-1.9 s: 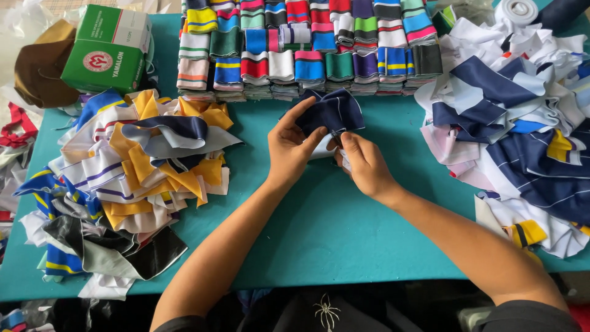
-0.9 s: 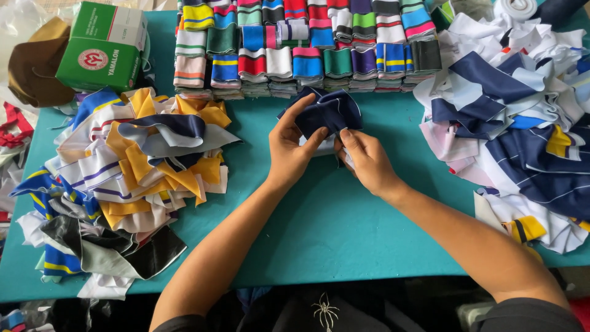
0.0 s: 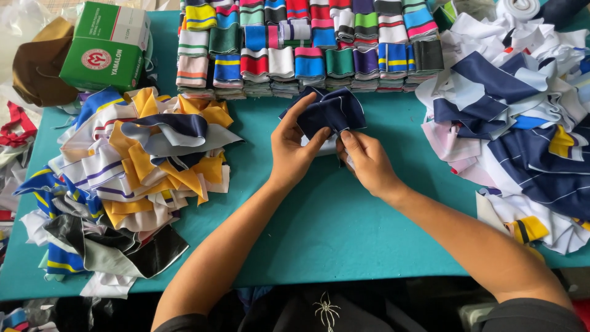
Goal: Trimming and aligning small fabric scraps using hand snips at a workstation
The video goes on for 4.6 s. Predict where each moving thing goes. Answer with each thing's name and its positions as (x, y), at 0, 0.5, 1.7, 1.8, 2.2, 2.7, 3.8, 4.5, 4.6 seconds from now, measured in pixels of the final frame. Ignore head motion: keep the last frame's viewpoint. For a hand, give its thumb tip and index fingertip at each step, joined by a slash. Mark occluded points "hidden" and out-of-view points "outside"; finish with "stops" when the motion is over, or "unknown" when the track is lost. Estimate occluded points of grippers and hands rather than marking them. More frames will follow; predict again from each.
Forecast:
left hand: (329, 130)/(310, 92) (334, 133)/(317, 94) (338, 137)/(319, 95) (338, 138)/(320, 95) (337, 137)/(318, 92) (342, 143)/(326, 97) (344, 151)/(330, 100) stops
right hand: (344, 131)/(336, 154) (346, 131)/(336, 154) (347, 128)/(347, 155) (348, 128)/(348, 155) (348, 127)/(349, 155) (349, 126)/(353, 158) (353, 128)/(351, 149) (353, 128)/(347, 142) (354, 128)/(347, 140)

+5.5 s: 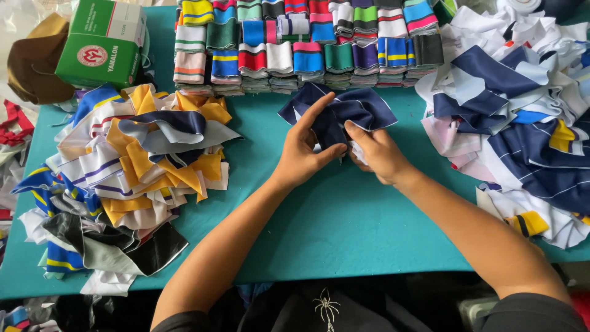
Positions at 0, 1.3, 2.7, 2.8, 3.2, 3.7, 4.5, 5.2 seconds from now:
navy pinstriped fabric scrap with pale blue reverse: (339, 113) (333, 104) (448, 81) (396, 102) (345, 89) (341, 85) (335, 89) (381, 106)
thread snips with white wrapped grip: (356, 150) (381, 79) (458, 59) (464, 58) (403, 68) (403, 59) (386, 67) (385, 70)
left hand: (341, 147)/(326, 93) (297, 48)/(308, 43) (308, 107)/(366, 164) (327, 108)/(384, 166) (307, 60)/(290, 100) (304, 59)/(296, 99) (323, 82)/(319, 66) (346, 114)/(347, 109)
right hand: (351, 124)/(345, 136) (354, 110)/(363, 100) (506, 59)/(485, 26) (425, 81)/(433, 47) (367, 92)/(362, 71) (371, 79)/(393, 91) (361, 88)/(375, 97) (440, 140)/(424, 62)

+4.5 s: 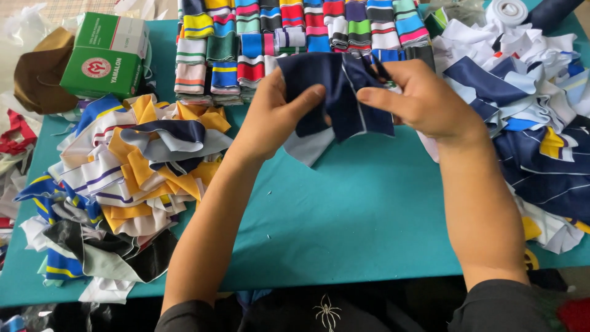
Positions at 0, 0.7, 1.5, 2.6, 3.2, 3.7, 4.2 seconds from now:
navy pinstriped fabric scrap with pale blue reverse: (334, 95) (377, 110) (351, 116) (335, 104) (308, 84) (320, 89) (324, 88)
thread snips with white wrapped grip: (382, 74) (381, 76) (381, 79) (378, 67) (349, 106) (344, 115) (343, 117)
left hand: (322, 88)/(318, 73) (344, 116)/(344, 112) (340, 115)/(341, 98) (314, 94)/(267, 45) (310, 81)/(271, 15) (326, 91)/(285, 16) (329, 93)/(291, 16)
right hand: (358, 94)/(372, 102) (435, 143)/(418, 69) (361, 100)/(369, 97) (357, 81)/(365, 80) (344, 88)/(340, 114) (339, 87)/(338, 128) (340, 90)/(340, 118)

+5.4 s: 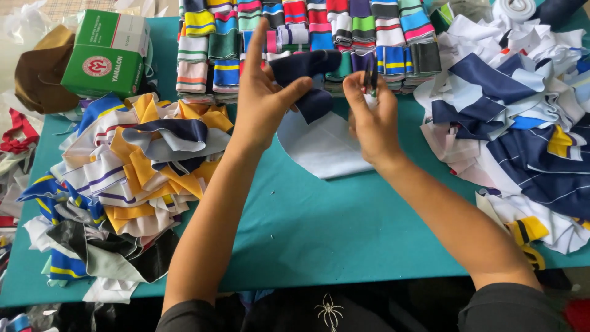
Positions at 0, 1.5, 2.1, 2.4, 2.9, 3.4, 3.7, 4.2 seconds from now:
navy pinstriped fabric scrap with pale blue reverse: (309, 85) (325, 102) (304, 80) (316, 86) (321, 83) (324, 85) stops
thread snips with white wrapped grip: (371, 85) (379, 85) (345, 112) (342, 118) (345, 119) (346, 121) stops
left hand: (311, 81)/(264, 21) (315, 89)/(316, 56) (311, 80)/(291, 19) (324, 98)/(319, 28) (330, 100)/(323, 27) (334, 101)/(322, 28) (338, 101)/(320, 27) (339, 104)/(326, 27)
right hand: (348, 81)/(349, 87) (354, 92)/(355, 80) (343, 90)/(341, 128) (344, 90)/(335, 117) (346, 91)/(348, 119) (348, 91)/(354, 121) (349, 90)/(354, 120) (352, 89)/(359, 119)

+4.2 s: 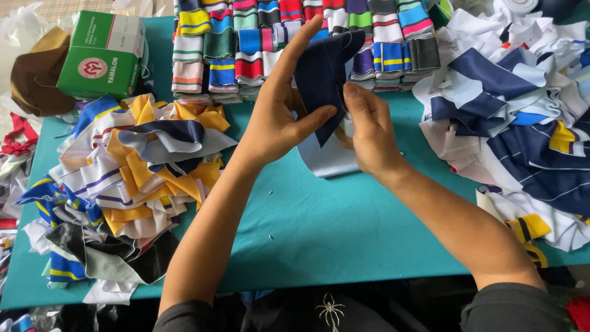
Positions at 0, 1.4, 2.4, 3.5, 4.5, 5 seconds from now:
navy pinstriped fabric scrap with pale blue reverse: (324, 85) (330, 95) (332, 95) (335, 98) (353, 107) (381, 92)
thread snips with white wrapped grip: (347, 121) (351, 121) (353, 121) (355, 122) (405, 62) (460, 29)
left hand: (335, 102)/(319, 24) (338, 121)/(332, 33) (340, 126)/(336, 35) (344, 132)/(341, 37) (357, 122)/(358, 71) (341, 134)/(348, 118)
right hand: (349, 87)/(356, 117) (353, 83)/(355, 115) (359, 82)/(355, 114) (359, 82)/(364, 115) (366, 76)/(378, 70) (425, 38)/(424, 20)

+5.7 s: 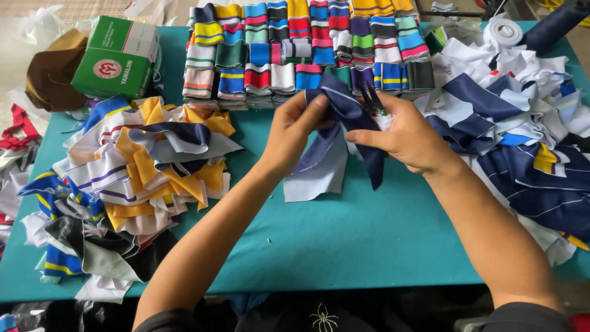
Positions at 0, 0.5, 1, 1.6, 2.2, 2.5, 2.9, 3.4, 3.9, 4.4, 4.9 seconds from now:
navy pinstriped fabric scrap with pale blue reverse: (336, 124) (331, 135) (328, 130) (325, 126) (323, 119) (325, 118) (323, 137) (340, 135) (340, 141) (335, 133) (316, 126)
thread snips with white wrapped grip: (376, 109) (372, 118) (370, 123) (372, 124) (379, 121) (377, 120) (365, 125) (374, 129) (372, 124) (379, 114) (365, 120)
left hand: (326, 98)/(333, 102) (299, 106)/(311, 124) (311, 113)/(320, 117) (301, 121)/(302, 122) (299, 124)/(262, 93) (301, 116)/(289, 86) (318, 130)/(320, 93) (328, 144)/(339, 116) (327, 137)/(326, 120) (300, 119)/(304, 110) (287, 112)/(287, 91)
right hand: (341, 135)/(346, 102) (346, 139)/(356, 125) (344, 135)/(349, 125) (348, 135)/(357, 127) (354, 121)/(361, 117) (351, 125)/(357, 122) (356, 117)/(340, 123) (355, 125)/(352, 126) (354, 132)/(356, 136) (354, 120)/(360, 127) (342, 128)/(342, 120)

